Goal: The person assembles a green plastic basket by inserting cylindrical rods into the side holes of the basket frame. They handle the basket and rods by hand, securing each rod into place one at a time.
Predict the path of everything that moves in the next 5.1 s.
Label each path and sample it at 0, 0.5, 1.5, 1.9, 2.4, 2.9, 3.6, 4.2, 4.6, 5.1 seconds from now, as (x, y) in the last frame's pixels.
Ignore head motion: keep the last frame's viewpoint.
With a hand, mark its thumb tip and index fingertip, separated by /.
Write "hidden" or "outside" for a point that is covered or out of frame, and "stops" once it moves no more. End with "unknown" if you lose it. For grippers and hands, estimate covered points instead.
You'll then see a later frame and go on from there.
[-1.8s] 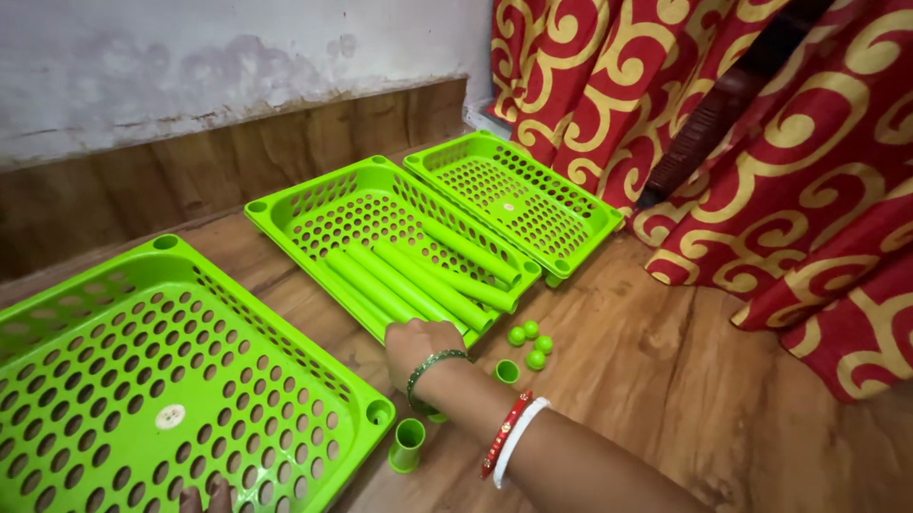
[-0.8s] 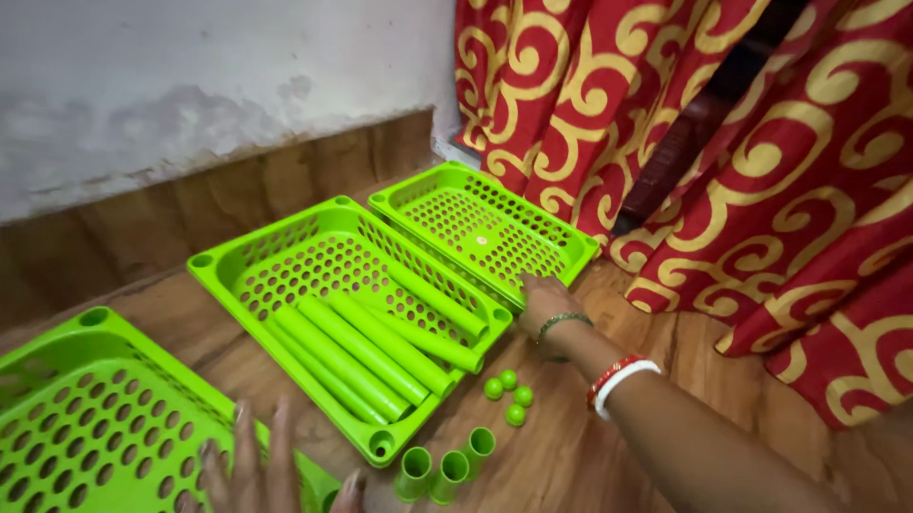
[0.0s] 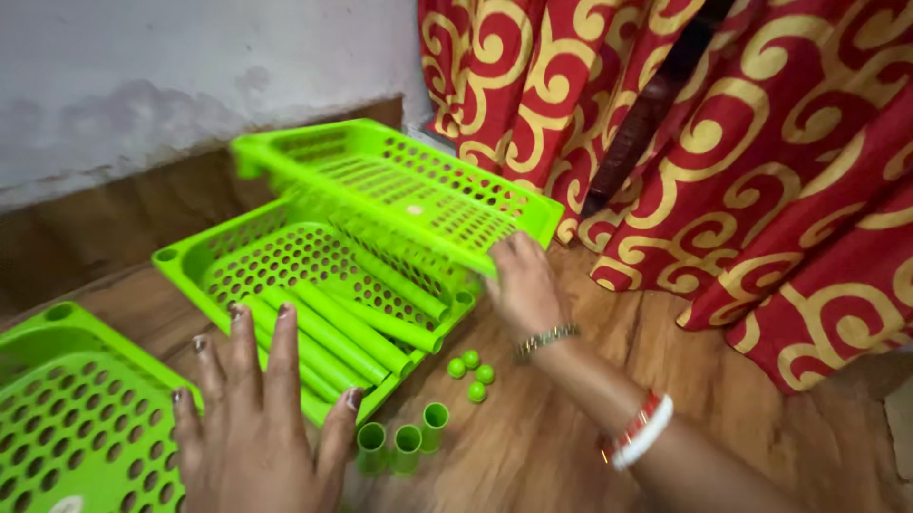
green perforated plastic basket with corner pegs: (407, 200) outside outside outside outside outside outside outside outside outside
empty green perforated plastic basket: (83, 427) (83, 427) (68, 468) (7, 491) (49, 476) hidden hidden outside stops
short green plastic leg tube: (338, 499) (338, 499) (338, 499) (338, 499) (338, 499) (338, 499) (338, 499) (338, 499) (331, 496) (266, 500)
left hand: (351, 397)/(279, 310) outside outside outside outside outside outside outside outside/(69, 425) outside/(111, 474)
right hand: (480, 274)/(492, 253) outside/(251, 460) outside outside outside/(216, 510) (158, 490)/(77, 503) (165, 473)/(199, 415) outside/(332, 452) (335, 484)/(344, 441) (248, 451)/(263, 417)

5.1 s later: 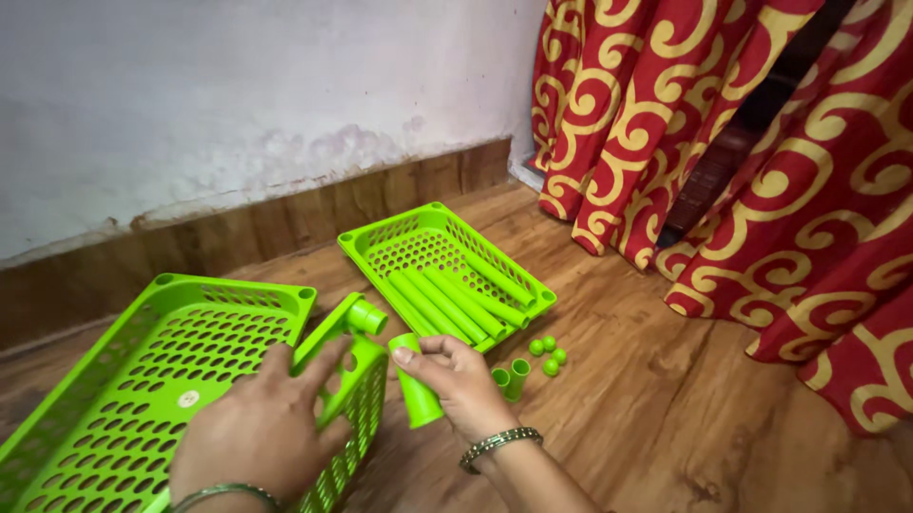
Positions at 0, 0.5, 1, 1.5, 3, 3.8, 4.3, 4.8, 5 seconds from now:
green perforated plastic basket with corner pegs: (335, 413) (331, 408) (333, 443) (333, 453) (310, 468) (307, 478) stops
short green plastic leg tube: (415, 382) (405, 333) (407, 339) (414, 350) (407, 344) (397, 340) stops
left hand: (343, 421)/(340, 341) (351, 429)/(342, 341) (358, 439)/(349, 353) (361, 432)/(354, 349) (347, 420)/(306, 319) stops
right hand: (405, 351)/(407, 339) (387, 344)/(407, 312) (386, 347)/(404, 333) (401, 374)/(433, 333) (405, 366)/(434, 330) (406, 330)/(425, 345) (409, 322)/(404, 340) (387, 362)/(418, 332) (393, 347)/(414, 331)

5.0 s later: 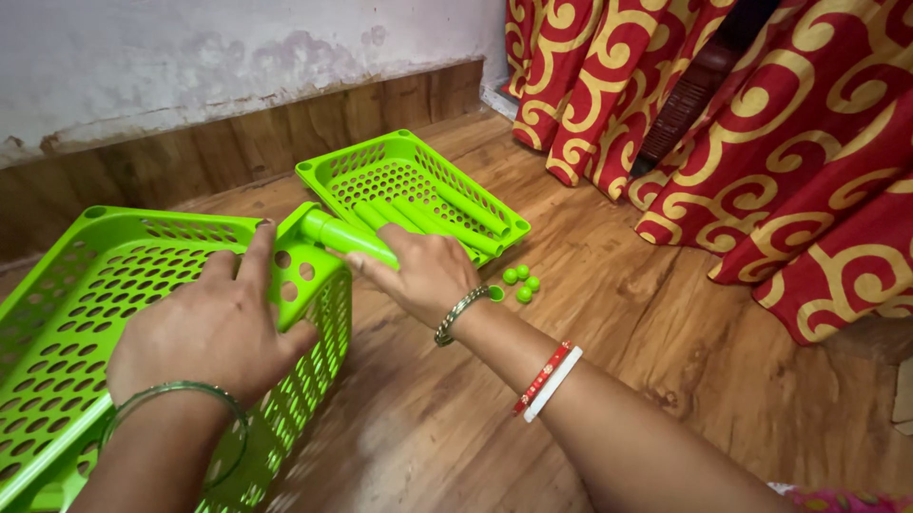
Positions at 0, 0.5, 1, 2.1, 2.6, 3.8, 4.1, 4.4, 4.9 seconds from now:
right hand: (354, 256)/(377, 242) (351, 267)/(390, 246) (356, 232)/(354, 267) (340, 251)/(365, 241) (361, 229)/(368, 244) (353, 242)/(373, 244) (348, 261)/(372, 240) (366, 225)/(353, 267) (346, 263)/(375, 244)

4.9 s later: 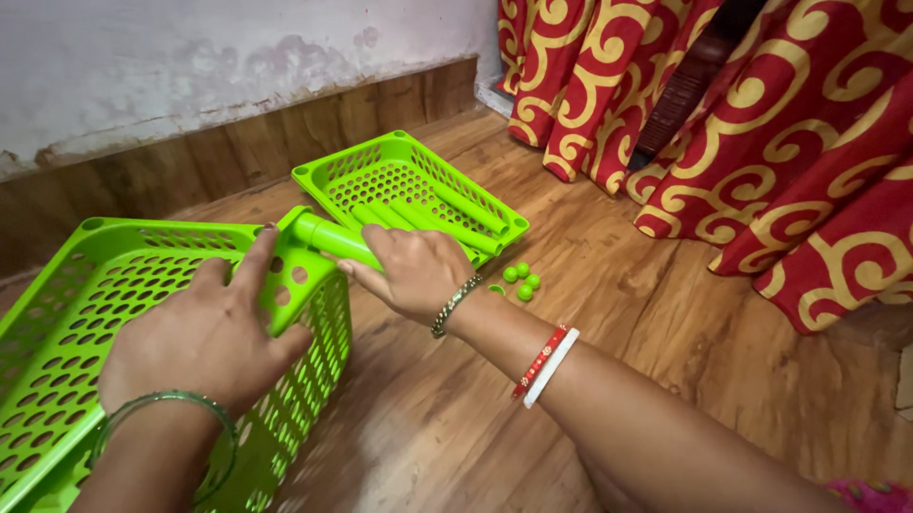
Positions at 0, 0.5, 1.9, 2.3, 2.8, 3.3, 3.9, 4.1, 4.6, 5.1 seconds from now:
right hand: (345, 267)/(375, 247) (345, 251)/(367, 246) (363, 232)/(365, 266) (343, 268)/(379, 244) (360, 229)/(341, 257) (344, 269)/(375, 246) (345, 273)/(371, 237) (350, 269)/(374, 239) (353, 243)/(373, 250) (347, 254)/(373, 263)

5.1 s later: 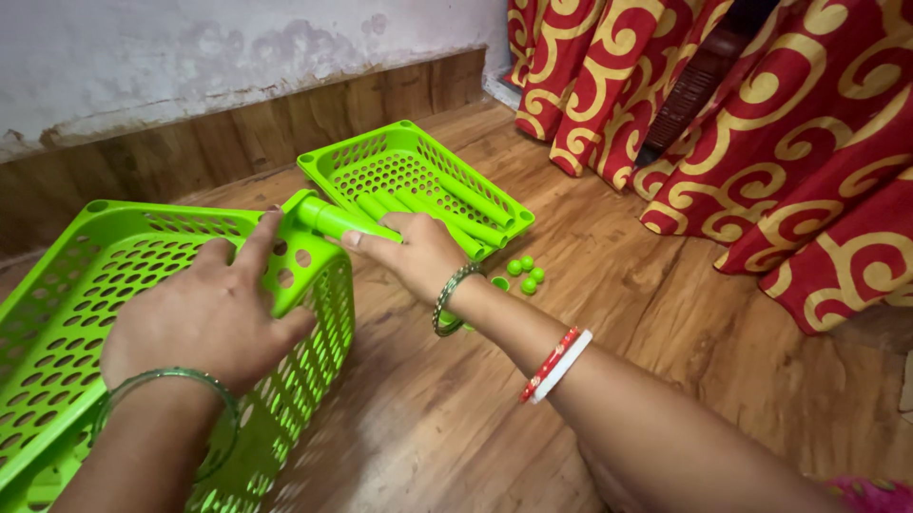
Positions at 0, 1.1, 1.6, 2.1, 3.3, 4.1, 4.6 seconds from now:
left hand: (306, 317)/(268, 213) (306, 311)/(287, 233) stops
right hand: (351, 239)/(377, 248) (364, 214)/(358, 251) (350, 250)/(373, 221) (357, 222)/(362, 252) (351, 218)/(359, 255) (352, 218)/(349, 238) (349, 249)/(381, 227)

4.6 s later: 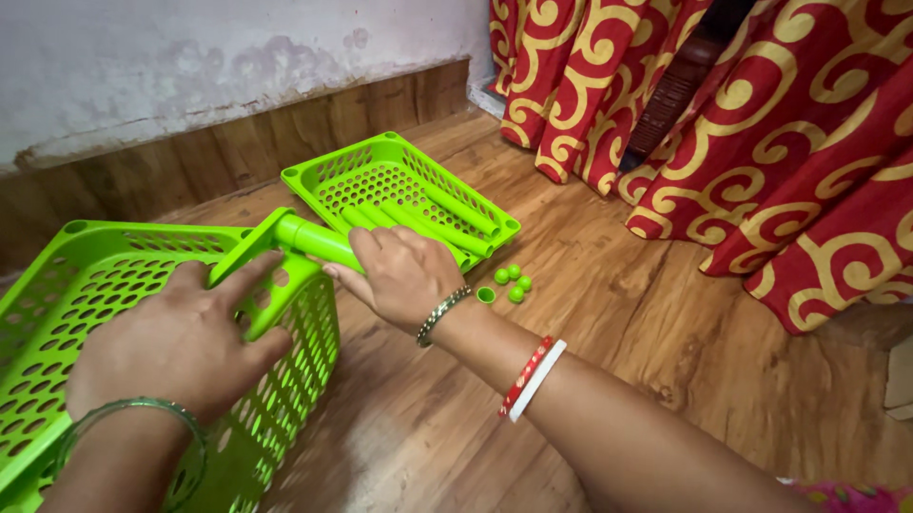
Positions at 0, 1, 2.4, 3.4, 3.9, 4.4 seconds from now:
right hand: (328, 270)/(361, 246) (333, 265)/(361, 247) (327, 270)/(358, 240) (328, 254)/(357, 253) (327, 267)/(356, 235) (338, 228)/(338, 262)

